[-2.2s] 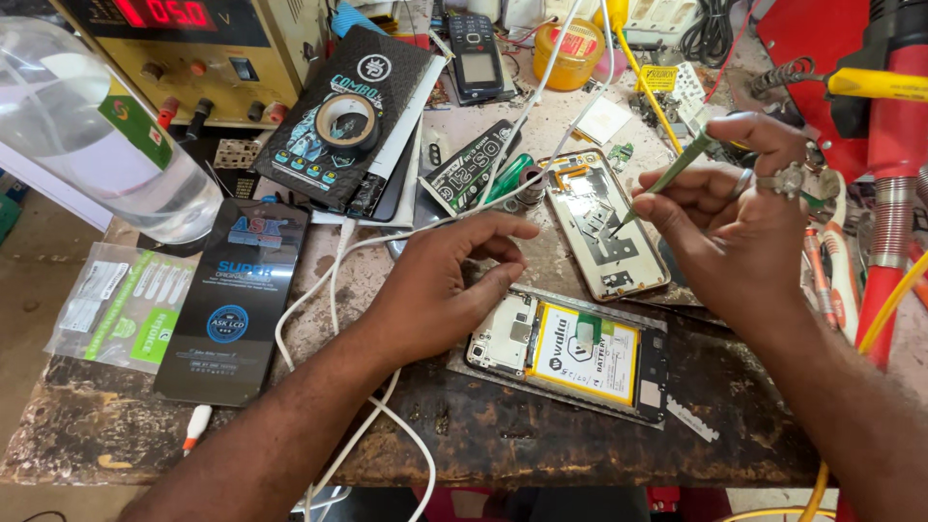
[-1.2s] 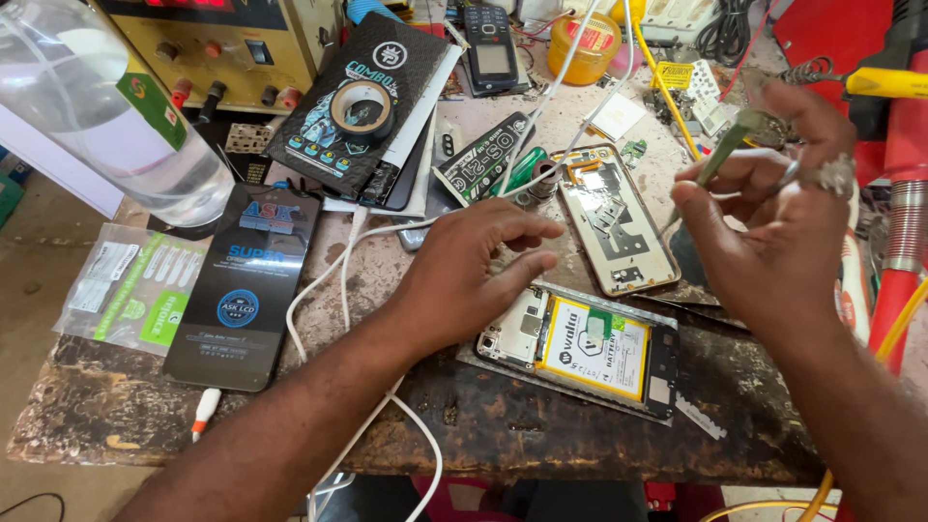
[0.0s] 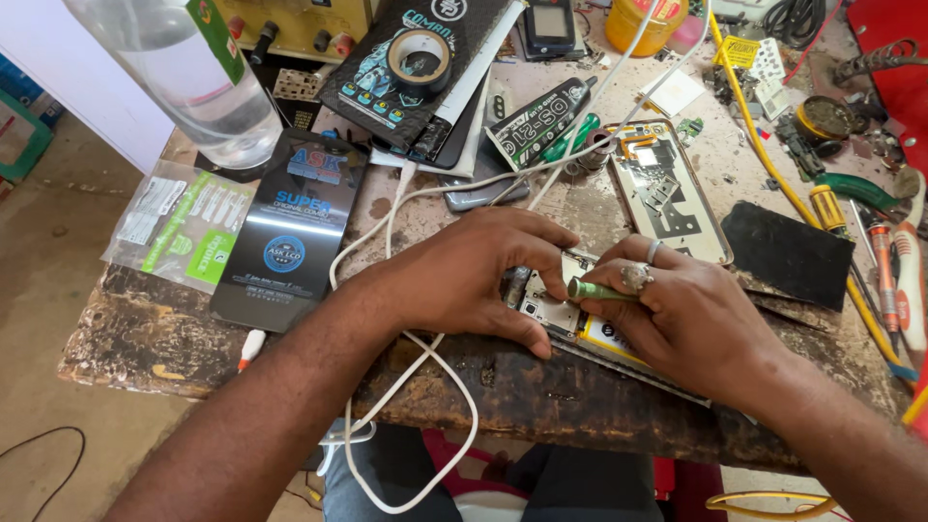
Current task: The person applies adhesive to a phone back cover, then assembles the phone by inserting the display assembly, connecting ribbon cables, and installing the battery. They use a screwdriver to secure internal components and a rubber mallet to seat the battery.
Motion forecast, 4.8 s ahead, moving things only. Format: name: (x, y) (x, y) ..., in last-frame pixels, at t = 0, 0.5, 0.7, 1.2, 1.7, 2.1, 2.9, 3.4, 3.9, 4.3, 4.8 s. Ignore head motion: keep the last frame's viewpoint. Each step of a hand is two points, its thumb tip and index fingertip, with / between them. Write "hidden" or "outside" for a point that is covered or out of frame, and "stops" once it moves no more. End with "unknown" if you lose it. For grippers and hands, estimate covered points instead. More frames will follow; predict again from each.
green precision screwdriver: (597, 291) (650, 240) (716, 223) (678, 264) (674, 265) (678, 265) (652, 283) (637, 255) (624, 262) (623, 263) (623, 271)
opened smartphone with yellow-edged battery: (602, 328) (616, 323) (619, 321) (617, 321) (614, 322) (615, 322) (616, 322) (613, 328) stops
left hand: (542, 360)/(549, 299) (558, 313)/(549, 301) (567, 317)/(549, 300) (570, 321)/(573, 304) (568, 323)/(577, 303) (570, 326)/(577, 303) (570, 322)/(576, 276) (564, 324)/(567, 292) (564, 334)/(568, 294) stops
right hand: (603, 310)/(586, 291) (638, 265)/(618, 244) (712, 238)/(741, 191) (652, 294)/(662, 271) (652, 294)/(684, 262) (652, 290)/(691, 255) (634, 304)/(687, 246) (609, 291)/(655, 228) (618, 295)/(674, 231) (622, 296)/(689, 235) (607, 294)/(697, 222)

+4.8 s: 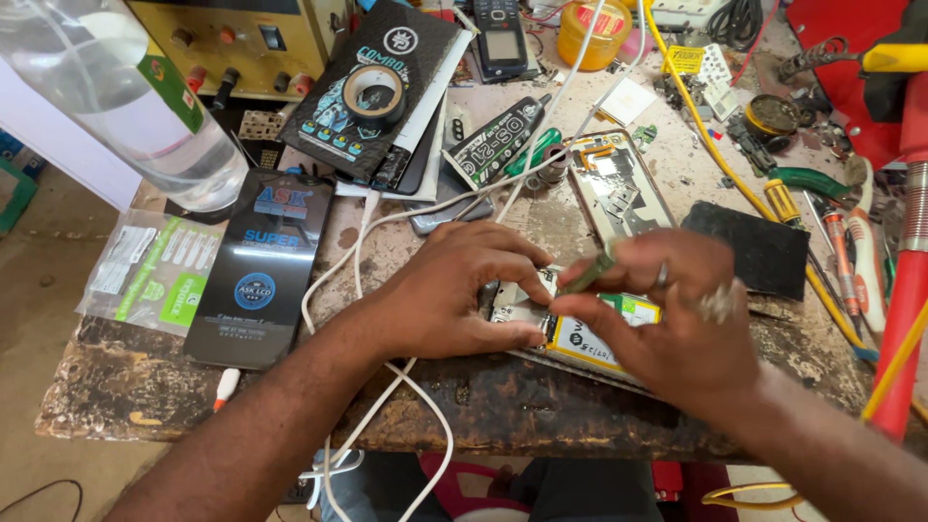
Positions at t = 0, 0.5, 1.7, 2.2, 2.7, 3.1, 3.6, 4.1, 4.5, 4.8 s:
green precision screwdriver: (584, 278) (674, 169) (554, 320) (571, 316) (657, 309) (631, 309) (655, 298) (656, 295) (659, 303) (644, 310)
opened smartphone with yellow-edged battery: (583, 336) (589, 327) (563, 309) (558, 305) (580, 311) stops
left hand: (533, 346)/(540, 306) (525, 335)/(533, 276) (517, 354)/(534, 284) (522, 353)/(535, 285) (523, 325)/(533, 321) (519, 327)/(536, 325) (531, 368)/(534, 329) (542, 354)/(544, 333) (537, 349)/(533, 332) (536, 346)/(532, 333)
right hand: (573, 301)/(645, 226) (651, 191)/(649, 184) (556, 337)/(543, 317) (579, 328)/(568, 308) (605, 328)/(669, 289) (598, 337)/(683, 293) (612, 324)/(619, 321) (610, 317)/(624, 312) (606, 321)/(650, 297) (602, 328)/(703, 304)

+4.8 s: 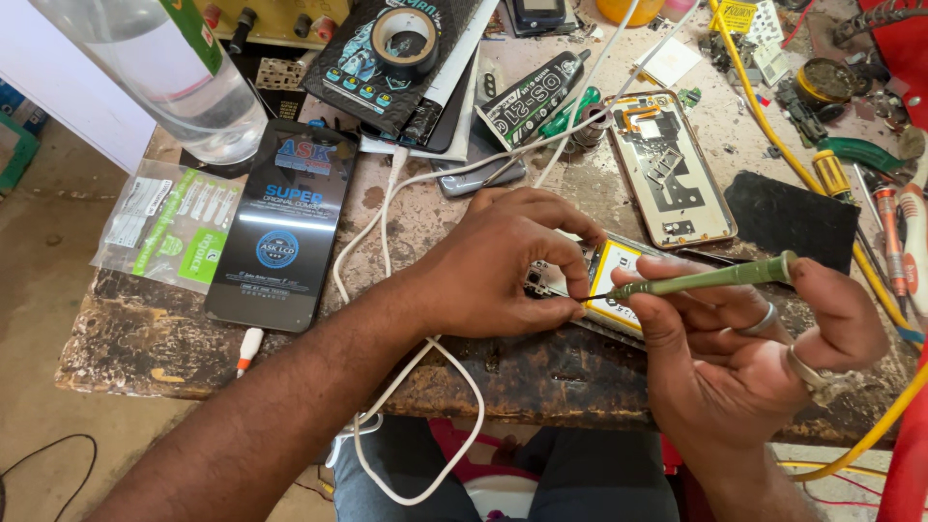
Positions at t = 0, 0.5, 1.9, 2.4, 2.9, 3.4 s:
green precision screwdriver: (693, 281) (694, 289) (688, 300) (667, 233) (651, 259) (647, 277)
left hand: (568, 316)/(566, 303) (568, 317)/(569, 301) (570, 317)/(564, 302) (565, 303)/(580, 302) (552, 304)/(576, 304) (552, 305)/(573, 302)
right hand: (644, 299)/(763, 277) (640, 303)/(734, 279) (635, 315)/(748, 286) (630, 274)/(664, 231) (623, 302)/(637, 274) (620, 311)/(702, 282)

